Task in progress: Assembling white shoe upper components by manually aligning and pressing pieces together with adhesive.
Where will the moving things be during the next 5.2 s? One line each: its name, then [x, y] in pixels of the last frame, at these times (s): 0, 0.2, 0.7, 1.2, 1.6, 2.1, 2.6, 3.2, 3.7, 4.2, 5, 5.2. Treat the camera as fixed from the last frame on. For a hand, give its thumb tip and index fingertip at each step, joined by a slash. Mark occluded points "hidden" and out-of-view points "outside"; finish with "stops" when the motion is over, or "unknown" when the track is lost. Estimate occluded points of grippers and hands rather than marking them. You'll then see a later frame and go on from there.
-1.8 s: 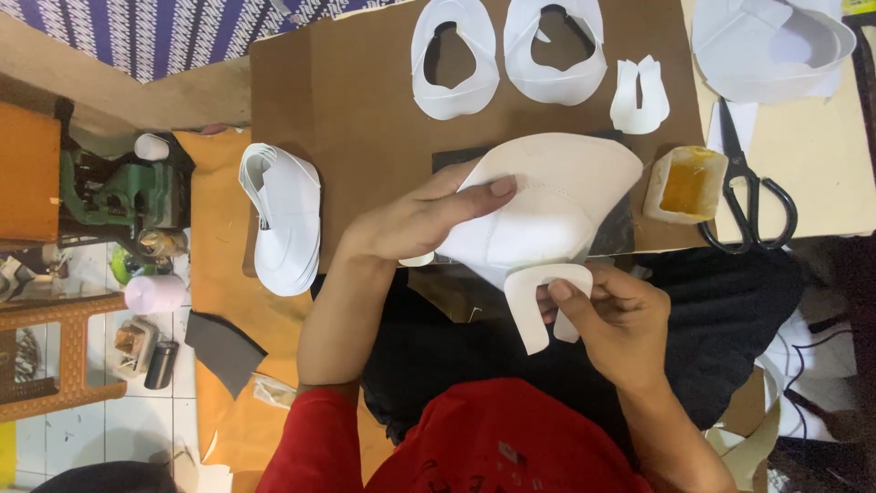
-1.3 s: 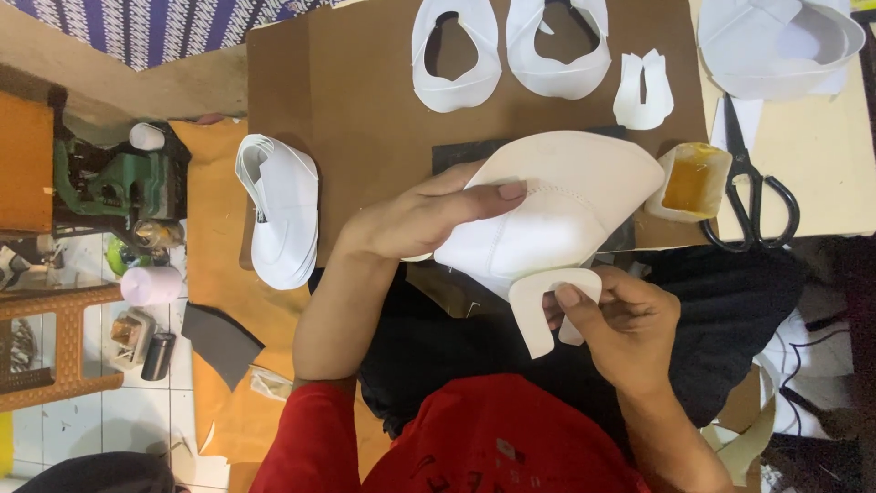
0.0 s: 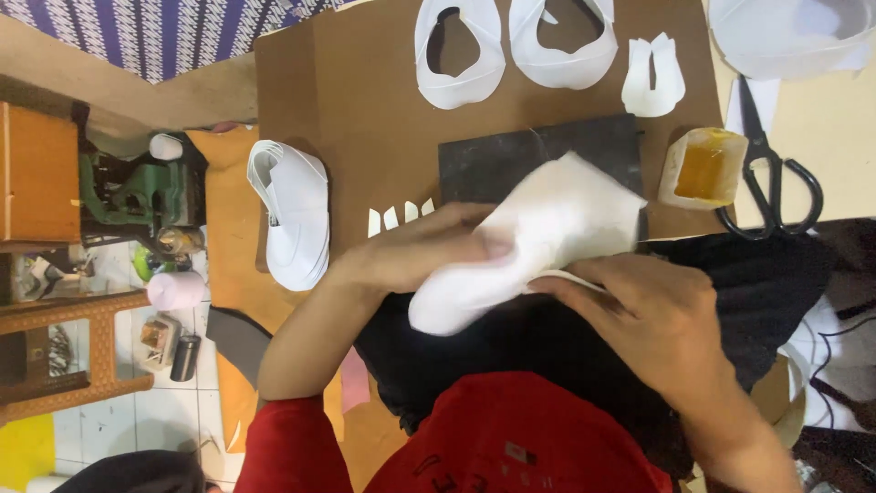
white shoe upper: [534, 240] [560, 220] [547, 239] [530, 231] [521, 261] [527, 242] [527, 253] [533, 266] [530, 275] [527, 282] [540, 280] [531, 266]
white U-shaped eyelet piece: [568, 278] [567, 280] [580, 279] [585, 263] [579, 295] [577, 285] [569, 287] [578, 300] [580, 319] [579, 307] [563, 259] hidden
left hand: [491, 252]/[526, 238] [498, 286]/[514, 273] [518, 291]/[510, 270] [515, 289]/[509, 262] [511, 300]/[511, 244] [512, 310]/[519, 251] [517, 301]/[511, 263] [512, 315]/[507, 296] [510, 324]/[505, 303] [520, 322]/[525, 281] [536, 271]/[531, 228] [534, 292]/[533, 236]
right hand: [553, 287]/[574, 270] [564, 284]/[585, 274] [582, 292]/[594, 274] [567, 301]/[582, 263] [547, 303]/[560, 287] [548, 291]/[562, 277] [555, 305]/[568, 289] [573, 305]/[591, 299] [582, 303]/[589, 291] [602, 266]/[598, 241] [556, 289]/[581, 153] [552, 299]/[558, 172]

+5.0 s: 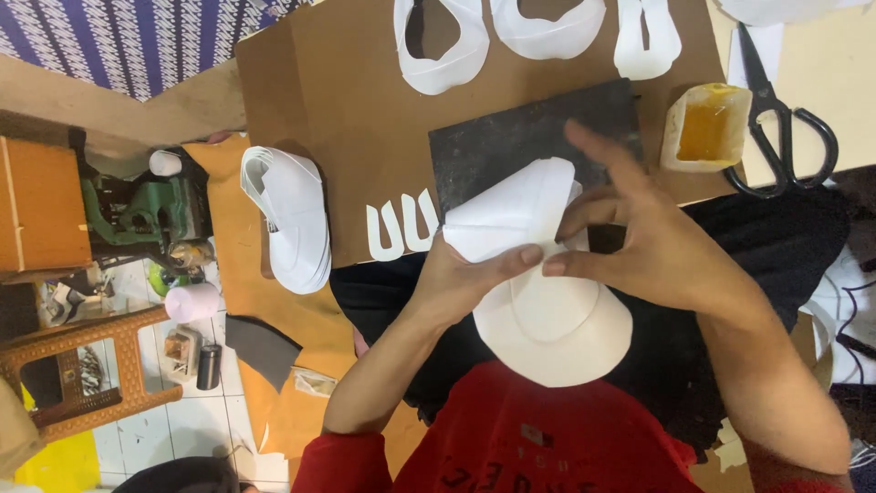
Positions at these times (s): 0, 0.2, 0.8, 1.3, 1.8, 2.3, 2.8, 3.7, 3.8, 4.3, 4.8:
white shoe upper: [537, 267] [526, 253] [521, 250] [521, 249] [528, 239] [535, 253] [493, 216] [499, 196] [506, 197] [499, 205] [494, 213]
white U-shaped eyelet piece: [558, 244] hidden hidden hidden hidden hidden hidden [543, 226] [545, 224] [542, 226] [545, 241]
left hand: [530, 259]/[524, 212] [530, 281]/[527, 220] [524, 265]/[526, 249] [522, 288]/[519, 231] [520, 270]/[521, 245] [523, 271]/[527, 231] [370, 206]/[468, 193] [512, 257]/[505, 239] [502, 264]/[503, 247] [488, 264]/[493, 228] [497, 282]/[476, 225]
right hand: [554, 275]/[569, 127] [551, 285]/[548, 150] [536, 284]/[527, 202] [571, 242]/[605, 133] [549, 257]/[574, 115] [555, 243]/[580, 131] [537, 282]/[536, 211] [556, 252]/[537, 212] [564, 238]/[543, 216] [546, 270]/[537, 229] [532, 297]/[538, 242]

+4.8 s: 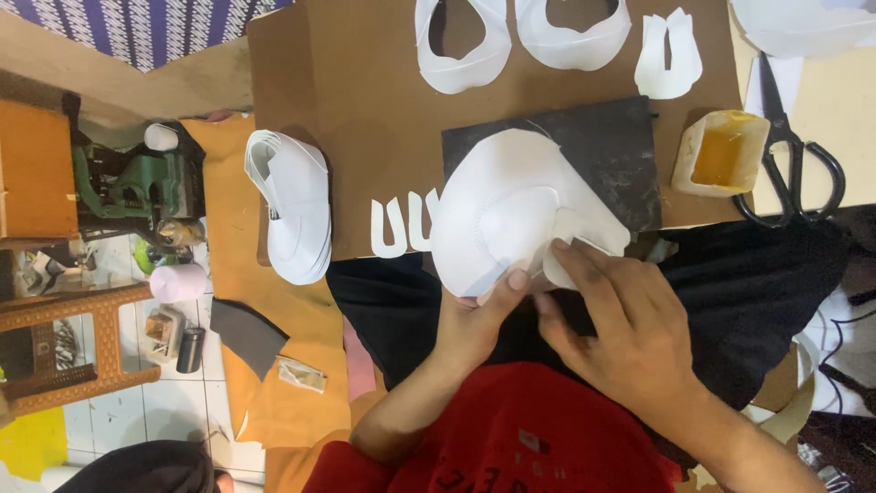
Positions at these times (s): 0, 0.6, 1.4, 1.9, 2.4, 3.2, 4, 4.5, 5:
white shoe upper: [517, 212] [520, 231] [501, 228] [518, 234] [511, 233] [501, 229] [491, 211] [472, 198] [459, 197]
white U-shaped eyelet piece: [568, 244] [570, 273] [567, 281] [565, 285] [562, 297] [553, 288] [540, 250] [524, 230] [515, 231]
left hand: [516, 282]/[495, 223] [515, 290]/[499, 230] [516, 268]/[486, 219] [518, 257]/[519, 245] [545, 268]/[519, 235] [532, 250]/[512, 246] [512, 242]/[493, 212] [511, 228]/[474, 205] [478, 206]/[438, 174]
right hand: [549, 300]/[564, 245] [561, 291]/[572, 271] [532, 319]/[538, 264] [553, 245]/[560, 230] [545, 260]/[553, 238] [544, 263]/[546, 248] [550, 269]/[548, 249] [547, 273]/[540, 265] [545, 273]/[539, 273]

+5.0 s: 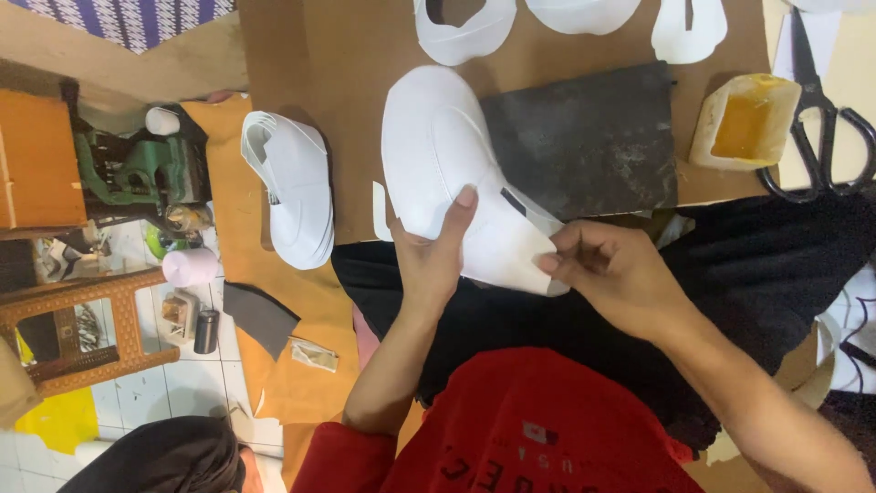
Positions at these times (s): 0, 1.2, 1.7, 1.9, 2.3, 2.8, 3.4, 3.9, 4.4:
white shoe upper: [458, 185] [481, 208] [462, 202] [460, 202] [483, 255] [542, 184] [552, 187] [550, 204] [542, 227]
white U-shaped eyelet piece: [517, 219] [523, 236] [511, 233] [508, 227] [540, 241] [546, 166] [537, 187] [517, 194] [509, 206]
left hand: [477, 195]/[436, 161] [484, 216]/[478, 258] [449, 196]/[459, 232] [445, 199]/[459, 211] [467, 242]/[472, 197] [506, 238]/[505, 187] [497, 218]/[499, 197] [540, 225]/[527, 232] [524, 229]/[518, 239]
right hand: [550, 263]/[544, 263] [512, 249]/[519, 256] [527, 265]/[540, 273] [535, 267]/[538, 266] [601, 245]/[567, 236] [576, 204]/[585, 174] [550, 225]/[578, 174] [532, 239]/[555, 213] [525, 263]/[549, 241]

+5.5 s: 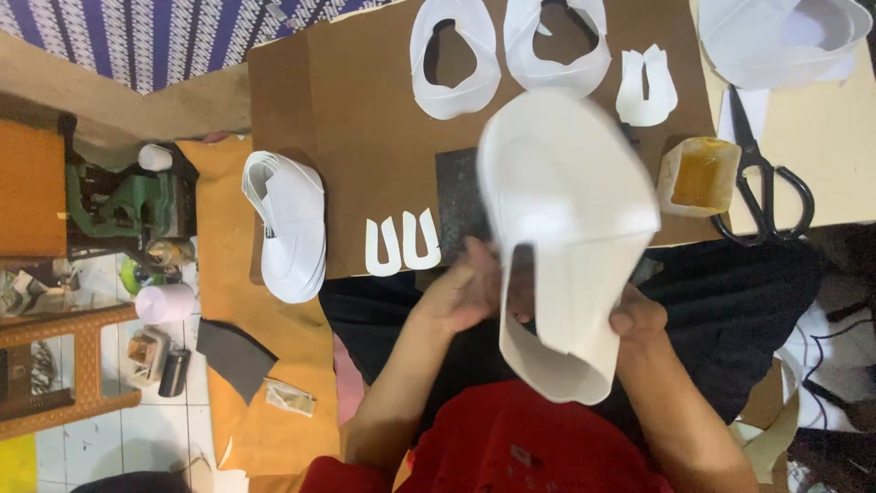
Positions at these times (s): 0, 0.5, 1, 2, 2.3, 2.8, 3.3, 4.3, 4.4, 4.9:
white shoe upper: [568, 233] [544, 245] [546, 248] [553, 216] [556, 214] [514, 192] [501, 199] [539, 225] [542, 224] [574, 214]
white U-shaped eyelet piece: [527, 285] [531, 313] [541, 312] [549, 281] [550, 281] [560, 233] [552, 252] [537, 287] [539, 286] [569, 282]
left hand: [466, 237]/[524, 237] [499, 305]/[505, 249] [514, 296]/[517, 217] [510, 243]/[517, 212] [510, 246]/[514, 213] [511, 216]/[499, 174] [541, 224]/[493, 181] [496, 271]/[508, 209] [499, 268]/[511, 208] [516, 268]/[549, 190]
right hand: [617, 326]/[578, 285] [569, 289]/[572, 267] [567, 289]/[572, 263] [587, 264]/[582, 213] [588, 254]/[586, 208] [608, 170]/[634, 149] [534, 229]/[544, 240] [580, 242]/[573, 221] [582, 240]/[577, 218] [612, 259]/[606, 209]

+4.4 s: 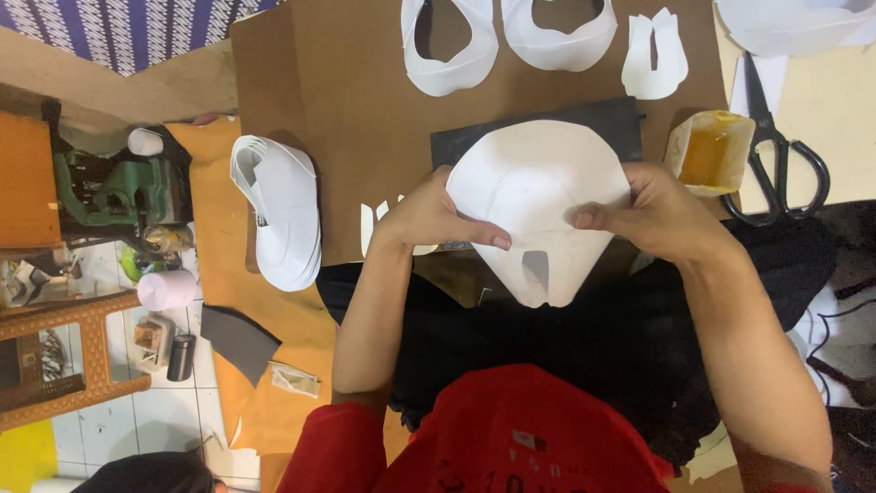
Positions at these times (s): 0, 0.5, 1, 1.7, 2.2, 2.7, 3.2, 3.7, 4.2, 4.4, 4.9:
white shoe upper: [538, 205] [570, 195] [646, 163] [804, 100] outside outside stops
white U-shaped eyelet piece: [535, 268] [566, 264] [643, 231] [862, 102] outside hidden hidden hidden hidden hidden hidden
white shoe upper: [449, 36] [449, 36] [449, 36] [449, 36] [449, 36] [449, 36] [438, 20] [494, 159] stops
white U-shaped eyelet piece: [372, 225] [372, 225] [372, 225] [372, 225] [372, 225] [372, 225] [372, 225] [372, 225] [372, 225] [372, 225] [366, 244]
left hand: [495, 250]/[507, 188] [512, 250]/[546, 169] [591, 213]/[625, 144] [778, 69]/[773, 32] outside [669, 24]/outside [436, 35]/[419, 30] [510, 248]/[483, 204] [418, 233]/[407, 215] [403, 237]/[396, 229] [361, 255]/[344, 252]
right hand: [579, 221]/[574, 199] [610, 240]/[604, 188] [705, 207]/[705, 148] outside outside outside [704, 193]/[701, 179] [530, 182]/[562, 163] [599, 110]/[619, 94] [567, 123]/[578, 110] [582, 194]/[588, 178]

